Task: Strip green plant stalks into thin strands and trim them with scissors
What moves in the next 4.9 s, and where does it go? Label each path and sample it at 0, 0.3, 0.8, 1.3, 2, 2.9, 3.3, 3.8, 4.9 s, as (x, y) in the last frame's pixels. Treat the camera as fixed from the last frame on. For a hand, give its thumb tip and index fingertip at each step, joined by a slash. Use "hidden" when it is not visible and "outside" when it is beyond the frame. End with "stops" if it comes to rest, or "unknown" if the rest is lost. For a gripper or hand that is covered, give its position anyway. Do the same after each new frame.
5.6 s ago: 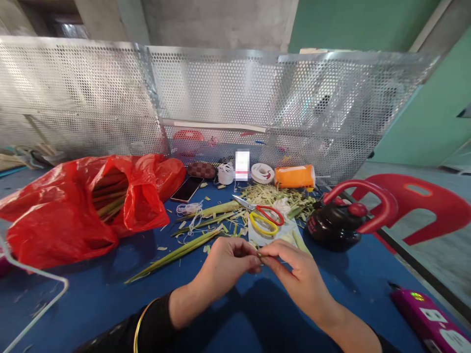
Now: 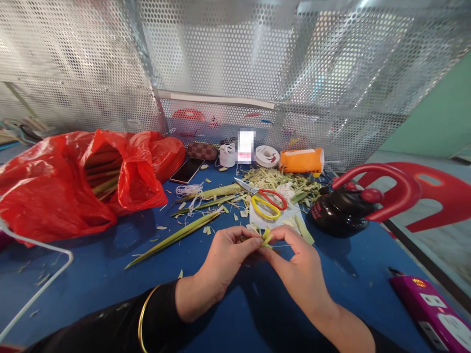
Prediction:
left hand: (266, 239)/(262, 243) (268, 241)/(263, 240) (269, 244)/(269, 240) (274, 243)/(271, 246) (269, 243)/(270, 247) (272, 245)/(268, 252) (270, 246)/(268, 254) (271, 243)/(267, 246) (270, 243)/(262, 242)
right hand: (264, 245)/(270, 247) (267, 243)/(270, 250) (269, 237)/(273, 243) (270, 234)/(274, 246) (268, 237)/(273, 250) (270, 233)/(277, 247) (271, 232)/(276, 244) (267, 234)/(273, 247) (267, 239)/(263, 238)

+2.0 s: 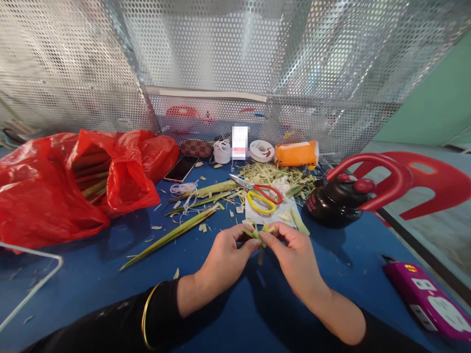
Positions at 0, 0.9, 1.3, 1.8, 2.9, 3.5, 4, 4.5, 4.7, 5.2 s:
left hand: (263, 238)/(264, 242) (266, 240)/(262, 247) (264, 241)/(262, 249) (264, 238)/(261, 241) (264, 238)/(256, 237) (260, 233)/(255, 233) (257, 240)/(258, 241) (261, 237)/(255, 238) (258, 237)/(256, 238) (260, 239)/(258, 241)
right hand: (262, 232)/(267, 245) (264, 228)/(271, 242) (265, 227)/(270, 238) (261, 229)/(267, 242) (262, 234)/(257, 233) (265, 232)/(255, 231) (264, 239)/(256, 242) (261, 238)/(258, 242) (262, 238)/(258, 242) (263, 237)/(263, 247)

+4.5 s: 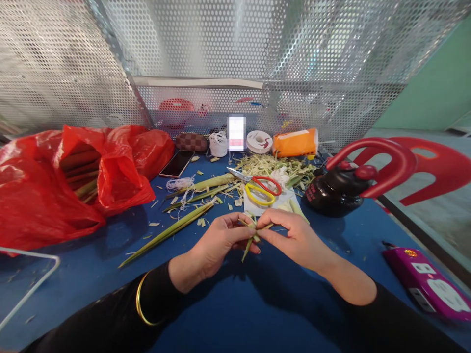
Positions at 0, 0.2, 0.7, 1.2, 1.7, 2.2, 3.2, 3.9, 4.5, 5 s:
left hand: (259, 230)/(253, 230) (256, 230)/(254, 231) (258, 231)/(257, 233) (262, 232)/(258, 235) (253, 225)/(249, 226) (258, 226)/(252, 226) (259, 229)/(251, 229) (258, 230)/(251, 230) (262, 236)/(256, 226) (256, 241)/(259, 236)
right hand: (259, 230)/(257, 234) (260, 230)/(257, 235) (261, 230)/(262, 239) (261, 230)/(264, 240) (263, 227)/(259, 220) (258, 229)/(254, 231) (262, 227)/(258, 236) (259, 229)/(258, 233) (260, 228)/(263, 236) (258, 233)/(263, 237)

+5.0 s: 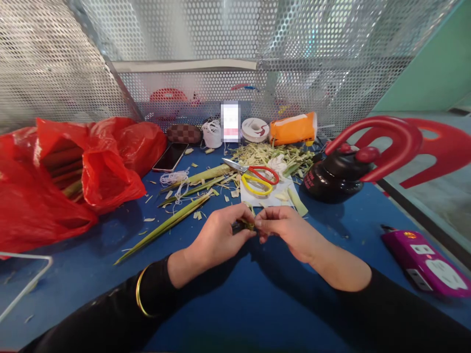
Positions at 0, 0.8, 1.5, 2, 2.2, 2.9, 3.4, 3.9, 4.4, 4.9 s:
small folded green leaf piece: (249, 224) (242, 220) (253, 221) (250, 218) (250, 215) (251, 222) (252, 220) (248, 215) (246, 212) (253, 223)
left hand: (252, 232)/(255, 227) (246, 222)/(241, 219) (256, 228)/(252, 225) (252, 226)/(256, 215) (257, 222)/(252, 202) (257, 219)/(251, 219) (249, 226)/(254, 227) (249, 218)/(245, 218) (243, 211)/(239, 210) (258, 224)/(252, 224)
right hand: (254, 224)/(260, 227) (260, 226)/(245, 221) (254, 218)/(261, 227) (251, 217)/(259, 225) (256, 212)/(260, 219) (261, 215)/(262, 222) (254, 217)/(259, 225) (258, 212)/(257, 212) (269, 213)/(267, 219) (256, 218)/(258, 224)

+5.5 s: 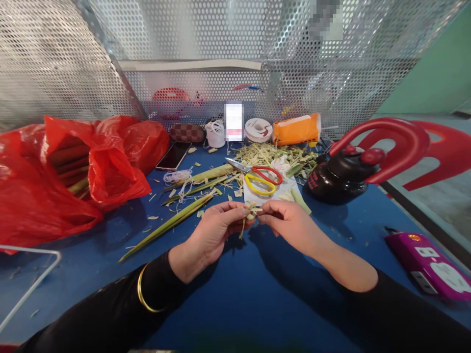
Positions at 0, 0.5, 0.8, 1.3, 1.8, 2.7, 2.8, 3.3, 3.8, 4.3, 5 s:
small folded green leaf piece: (251, 212) (250, 223) (258, 226) (255, 214) (250, 211) (260, 230) (261, 230) (250, 211) (250, 210) (249, 217) (259, 225)
thin white string: hidden hidden (273, 244) (273, 226) (272, 210) (273, 210) (273, 210) (274, 210) (275, 210) hidden hidden
left hand: (252, 212)/(246, 211) (257, 229)/(257, 227) (261, 233)/(257, 230) (256, 217)/(248, 214) (250, 212)/(242, 211) (254, 237)/(262, 238) (256, 234)/(262, 236) (246, 213)/(243, 211) (251, 217)/(246, 216) (254, 231)/(254, 230) (265, 234)/(252, 218)
right hand: (258, 218)/(258, 222) (260, 220)/(254, 225) (258, 218)/(262, 226) (257, 218)/(260, 227) (250, 224)/(254, 234) (257, 214)/(264, 227) (254, 216)/(263, 227) (256, 227)/(255, 236) (259, 235)/(255, 247) (263, 220)/(262, 233) (266, 205)/(267, 207)

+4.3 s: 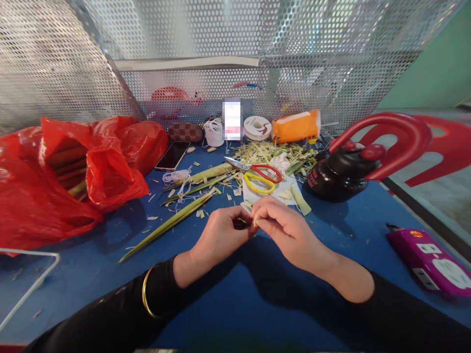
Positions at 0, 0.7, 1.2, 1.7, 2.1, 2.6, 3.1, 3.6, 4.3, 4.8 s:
small folded green leaf piece: (248, 216) (258, 224) (252, 209) (248, 206) (249, 212) (258, 223) (249, 224) (247, 214) (250, 220) (248, 219)
thin white string: hidden hidden hidden hidden (274, 208) (265, 212) (256, 217) (259, 204) hidden hidden
left hand: (253, 230)/(253, 229) (264, 233)/(251, 217) (256, 216)/(250, 208) (247, 211)/(244, 207) (243, 220)/(249, 217) (262, 230)/(260, 218) (254, 214)/(253, 214) (250, 210)/(248, 207) (249, 216)/(250, 212) (249, 214)/(252, 211)
right hand: (261, 219)/(260, 232) (265, 204)/(265, 206) (258, 211)/(262, 219) (262, 222)/(257, 230) (257, 227)/(262, 238) (262, 209)/(267, 219) (261, 213)/(258, 225) (267, 200)/(267, 206) (253, 221)/(253, 225) (253, 219)/(257, 224)

